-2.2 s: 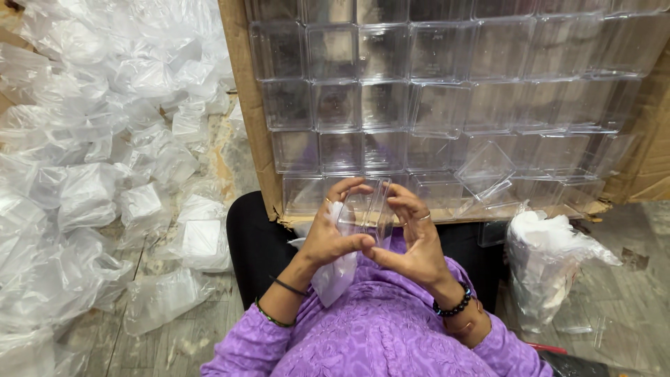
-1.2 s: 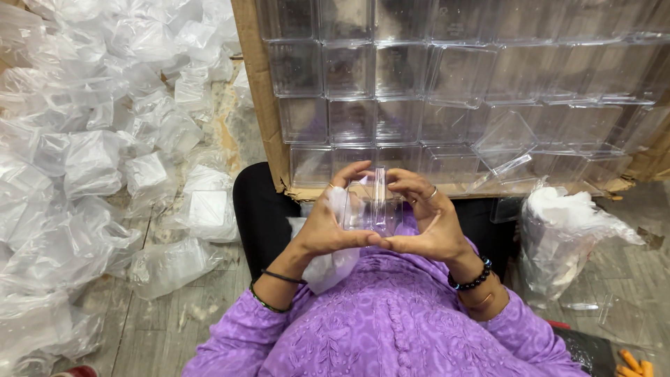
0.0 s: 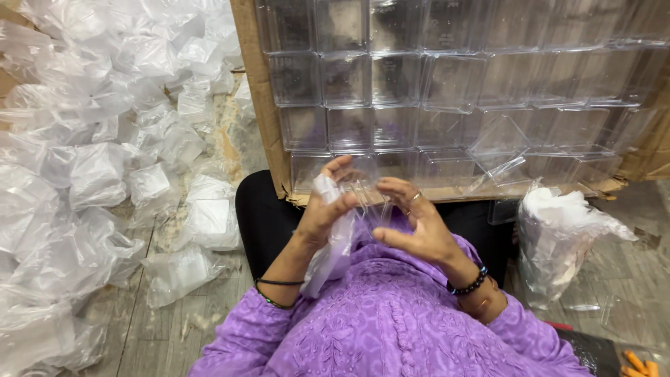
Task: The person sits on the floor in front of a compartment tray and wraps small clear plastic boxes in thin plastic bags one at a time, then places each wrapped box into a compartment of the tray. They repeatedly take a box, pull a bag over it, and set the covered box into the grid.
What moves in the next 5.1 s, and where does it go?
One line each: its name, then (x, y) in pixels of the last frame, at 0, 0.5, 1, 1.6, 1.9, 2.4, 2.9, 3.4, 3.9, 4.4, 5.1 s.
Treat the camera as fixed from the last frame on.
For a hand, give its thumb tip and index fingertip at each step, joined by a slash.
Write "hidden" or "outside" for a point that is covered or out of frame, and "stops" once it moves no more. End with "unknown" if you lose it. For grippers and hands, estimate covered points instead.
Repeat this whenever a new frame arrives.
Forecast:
clear plastic box: (364, 201) (368, 198) (366, 203) (373, 205) (364, 202) (376, 182) (371, 171) (371, 171) (371, 171) (371, 171) (370, 192)
bunch of thin plastic bags: (330, 243) (327, 253) (327, 260) (328, 259) (329, 258) (313, 242) (323, 230) (329, 227) (336, 232) (315, 238) (334, 255)
thin clear plastic bag: hidden hidden hidden hidden hidden hidden (351, 227) (353, 239) (351, 242) (341, 246) (341, 192)
left hand: (352, 201)/(348, 159) (375, 230)/(357, 159) (378, 246)/(363, 168) (363, 210)/(370, 171) (368, 228)/(352, 162) (318, 172)/(328, 165) (357, 176)/(355, 161) (368, 196)/(354, 201) (366, 194)/(356, 211) (333, 199)/(340, 199) (345, 192)/(350, 190)
right hand: (380, 231)/(384, 185) (377, 238)/(388, 187) (378, 246)/(389, 192) (386, 243)/(383, 189) (381, 232)/(380, 182) (390, 185)/(391, 158) (376, 191)/(373, 180) (388, 193)/(385, 193) (387, 193)/(384, 196) (399, 203)/(397, 194) (395, 182)/(390, 181)

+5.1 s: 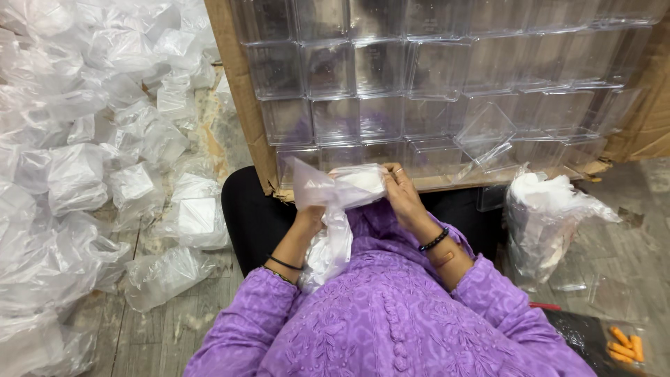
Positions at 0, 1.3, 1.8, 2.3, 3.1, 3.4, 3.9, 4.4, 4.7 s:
clear plastic box: (435, 71) (435, 71) (435, 71) (419, 78) (427, 84) (362, 144) (354, 153) (344, 165) (344, 165)
clear plastic box: hidden hidden hidden hidden (505, 157) (493, 198) (378, 208) (352, 199) (364, 188)
clear square lid: (486, 131) (484, 116) (478, 179) (472, 239) (472, 239) (472, 239) (472, 239) (460, 226) (385, 191)
bunch of thin plastic bags: (326, 249) (147, 265) (339, 140) (361, 130) (399, 139) (331, 200) (328, 242) (319, 241) (333, 241)
left hand: (335, 186)/(340, 183) (161, 238)/(129, 259) (409, 83)/(374, 68) (436, 83)/(392, 56) (446, 85)/(405, 63) (361, 143)/(333, 127) (378, 244)/(367, 170) (314, 190)/(338, 173) (359, 214)/(351, 167)
right hand: (383, 174)/(379, 173) (474, 146)/(495, 114) (446, 230)/(451, 210) (443, 110)/(457, 85) (530, 132)/(538, 129) (516, 178)/(522, 171) (396, 195)/(396, 189) (436, 247)/(463, 206) (375, 227)/(388, 172)

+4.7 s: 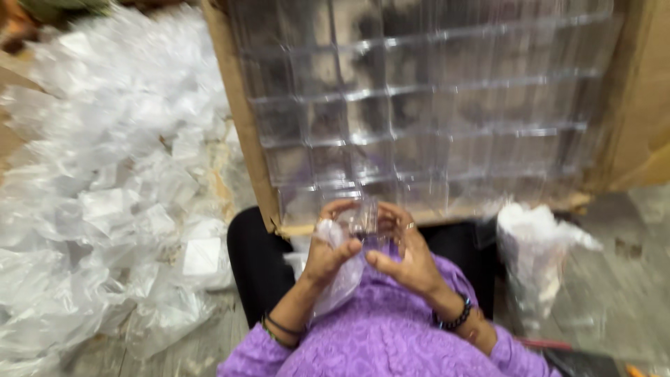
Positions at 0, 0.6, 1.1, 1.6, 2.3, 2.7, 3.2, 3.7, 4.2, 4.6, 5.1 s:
clear plastic box: (359, 223) (357, 240) (353, 248) (350, 243) (358, 167) (334, 167) (334, 167) (334, 167) (334, 167) (338, 169) (312, 231)
clear square lid: (377, 224) (370, 240) (365, 247) (362, 242) (364, 159) (334, 162) (334, 162) (334, 162) (334, 162) hidden hidden
bunch of thin plastic bags: (332, 274) (329, 288) (324, 295) (323, 293) (316, 265) (316, 257) (320, 260) (322, 268) (292, 262) (322, 256) (288, 292)
thin clear plastic bag: hidden hidden hidden hidden hidden hidden (334, 250) (335, 258) (320, 237) (317, 193) (303, 256)
left hand: (355, 248)/(348, 205) (367, 267)/(359, 221) (361, 271)/(352, 226) (357, 262)/(348, 217) (313, 209)/(318, 199) (317, 185)/(327, 180) (342, 207)/(338, 209) (344, 209)/(341, 219) (307, 196)/(311, 191) (326, 178)/(326, 170) (299, 231)/(314, 217)
right hand: (371, 260)/(382, 208) (371, 274)/(375, 220) (372, 283)/(367, 231) (361, 276)/(361, 226) (374, 175)/(377, 149) (360, 178)/(363, 157) (364, 202)/(360, 196) (365, 206)/(362, 206) (372, 191)/(371, 183) (365, 152)/(366, 164) (327, 183)/(316, 188)

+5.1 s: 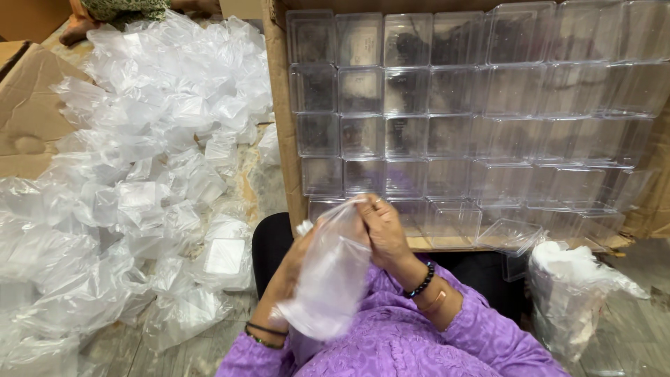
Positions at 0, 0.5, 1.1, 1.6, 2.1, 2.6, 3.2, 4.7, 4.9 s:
clear plastic box: (370, 219) (370, 219) (370, 219) (370, 219) (370, 219) (370, 219) (370, 219) (349, 254) (359, 267)
clear plastic box: (340, 246) (205, 236) (186, 243) stops
bunch of thin plastic bags: (306, 304) (227, 313) (308, 259) (334, 270) (343, 282) (339, 295) (340, 307) (301, 342) (301, 342)
thin clear plastic bag: (330, 270) (205, 241) (181, 255) stops
thin clear plastic bag: hidden hidden hidden (359, 256) (361, 274) (358, 290) (358, 300) (360, 237) (368, 253)
left hand: (323, 244)/(337, 231) (203, 241)/(194, 242) (296, 217)/(308, 200) (355, 231)/(351, 235) (364, 232)/(359, 243) (352, 246)/(360, 254) (362, 249)/(361, 263) (312, 275)/(325, 283) (324, 260)/(338, 262)
right hand: (357, 199)/(346, 203) (348, 262)/(349, 259) (337, 240)/(337, 215) (378, 231)/(373, 223) (386, 233)/(380, 229) (385, 243)/(382, 249) (394, 245)/(391, 251) (368, 257)/(363, 246) (385, 253)/(381, 246)

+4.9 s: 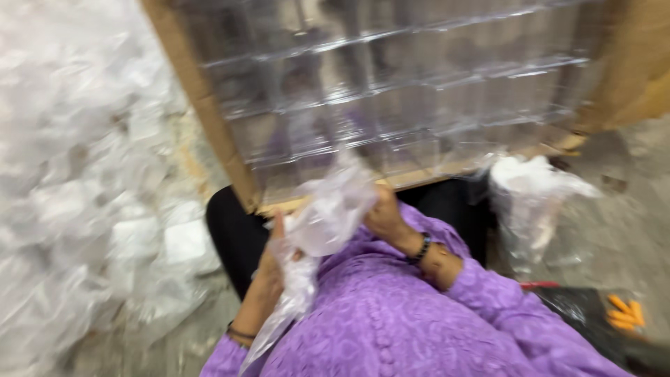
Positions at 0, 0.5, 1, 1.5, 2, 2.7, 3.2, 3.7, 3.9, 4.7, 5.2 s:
clear plastic box: (319, 225) (359, 273) (242, 252) hidden hidden hidden hidden hidden hidden hidden hidden
bunch of thin plastic bags: (285, 304) (291, 306) (181, 236) hidden hidden (205, 267) (239, 265) (260, 263) (260, 266) (277, 264) (284, 262)
thin clear plastic bag: (333, 204) (349, 264) (222, 246) hidden hidden hidden hidden hidden hidden hidden hidden
printed packet of plastic bags: (531, 205) (531, 205) (531, 205) (513, 196) (537, 198) (533, 211) (555, 194) (541, 207) stops
left hand: (291, 221)/(306, 219) (311, 237)/(311, 238) (205, 210)/(202, 210) (187, 213)/(184, 213) (179, 215)/(179, 217) (199, 216)/(199, 217) (250, 210)/(247, 215) (281, 209)/(275, 211) (281, 211)/(275, 212) (300, 217)/(294, 216) (307, 217)/(303, 216)
right hand: (350, 200)/(344, 195) (348, 208)/(341, 208) (411, 208)/(421, 196) (520, 196)/(544, 179) (562, 215)/(570, 197) (469, 243)/(494, 227) (495, 209)/(504, 209) (491, 249)/(517, 237) (467, 257)/(505, 233) (470, 253)/(515, 231) (487, 273)/(518, 239)

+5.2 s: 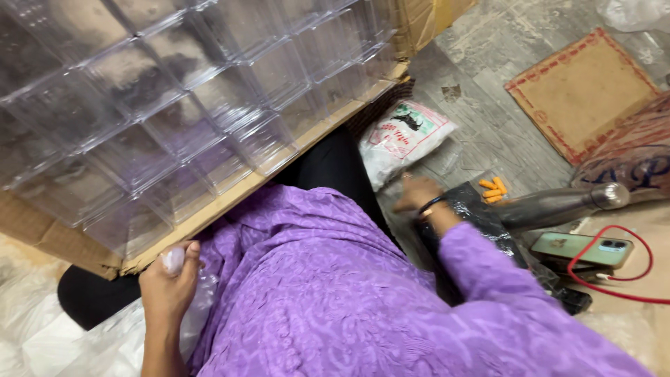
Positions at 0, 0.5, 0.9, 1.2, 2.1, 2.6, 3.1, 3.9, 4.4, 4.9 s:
clear plastic box: hidden (242, 185) (223, 211) (222, 214) (229, 228) (187, 184) stops
bunch of thin plastic bags: (194, 304) (234, 253) (221, 272) (225, 277) (222, 306) (176, 285) (161, 285) (153, 282) (159, 284) (166, 286)
thin clear plastic bag: hidden hidden hidden hidden hidden hidden (210, 279) (189, 303) (192, 299) (218, 286)
left hand: (197, 245)/(194, 246) (241, 219)/(215, 159) (252, 244)/(206, 196) (252, 243)/(210, 198) (233, 249)/(220, 229) (164, 202)/(161, 201) (202, 210)/(196, 207) (197, 207)/(197, 233) (202, 213)/(206, 227) (216, 213)/(217, 231)
right hand: (394, 210)/(406, 170) (262, 224)/(250, 152) (262, 238)/(243, 178) (257, 249)/(239, 185) (255, 227)/(240, 193) (210, 209)/(202, 166) (226, 191)/(215, 182) (222, 200)/(218, 199) (226, 197)/(228, 203) (228, 202)/(231, 209)

